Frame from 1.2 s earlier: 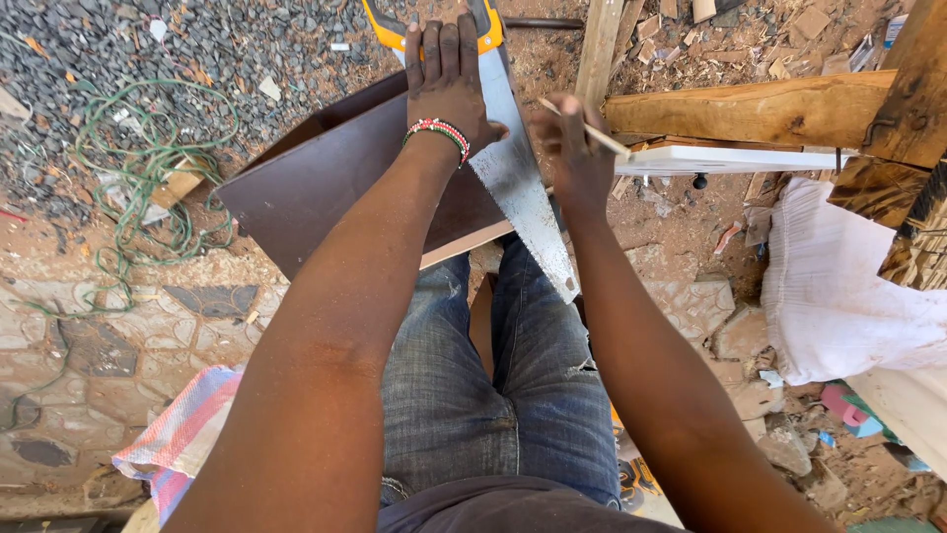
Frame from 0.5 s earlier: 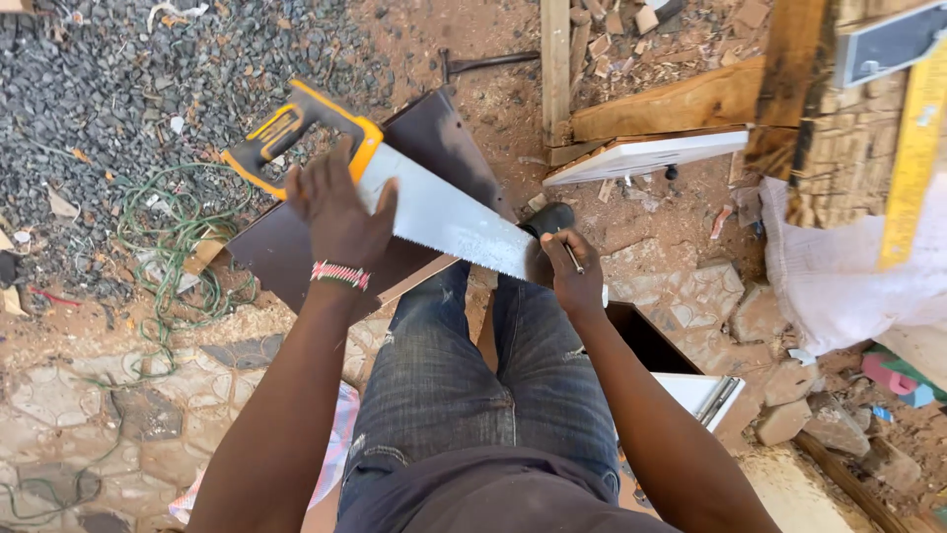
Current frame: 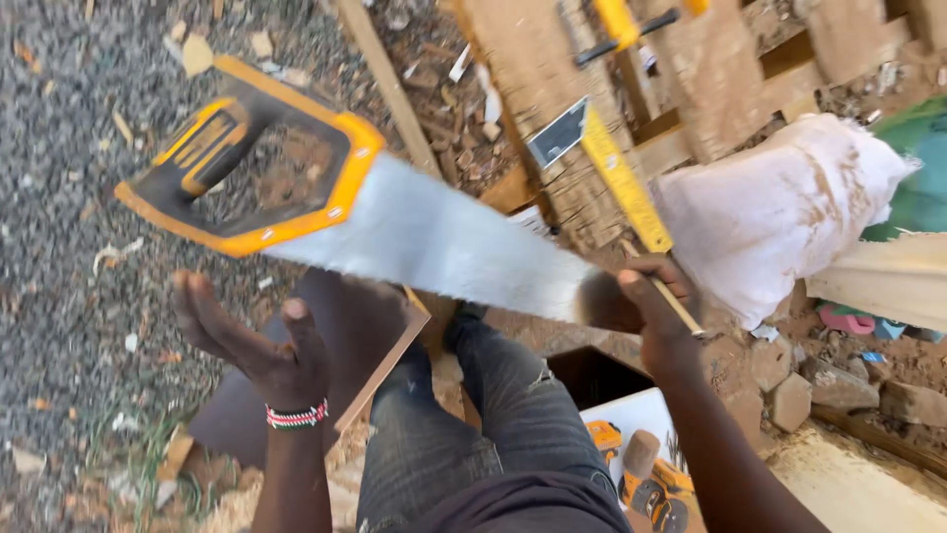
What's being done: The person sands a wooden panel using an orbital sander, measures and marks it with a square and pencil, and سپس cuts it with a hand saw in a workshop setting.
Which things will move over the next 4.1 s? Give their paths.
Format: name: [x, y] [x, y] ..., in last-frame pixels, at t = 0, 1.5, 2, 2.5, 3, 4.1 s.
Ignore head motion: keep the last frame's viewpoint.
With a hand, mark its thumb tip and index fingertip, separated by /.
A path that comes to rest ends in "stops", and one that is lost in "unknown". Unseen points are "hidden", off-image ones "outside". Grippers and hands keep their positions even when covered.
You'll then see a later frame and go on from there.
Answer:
hand saw with orange and black handle: [382, 215] outside outside outside outside hidden
wooden pencil: [675, 303] [777, 112] [754, 86] hidden hidden hidden
left hand: [289, 305]/[197, 282] [461, 345]/[449, 331] [410, 402]/[399, 396] [380, 450]/[370, 439] [293, 475]/[289, 461] [250, 406]/[256, 430]
right hand: [627, 278]/[625, 278] [764, 95]/[723, 162] [723, 80]/[724, 136] [705, 60]/[720, 114] [706, 251]/[696, 256] [381, 314]/[401, 285]

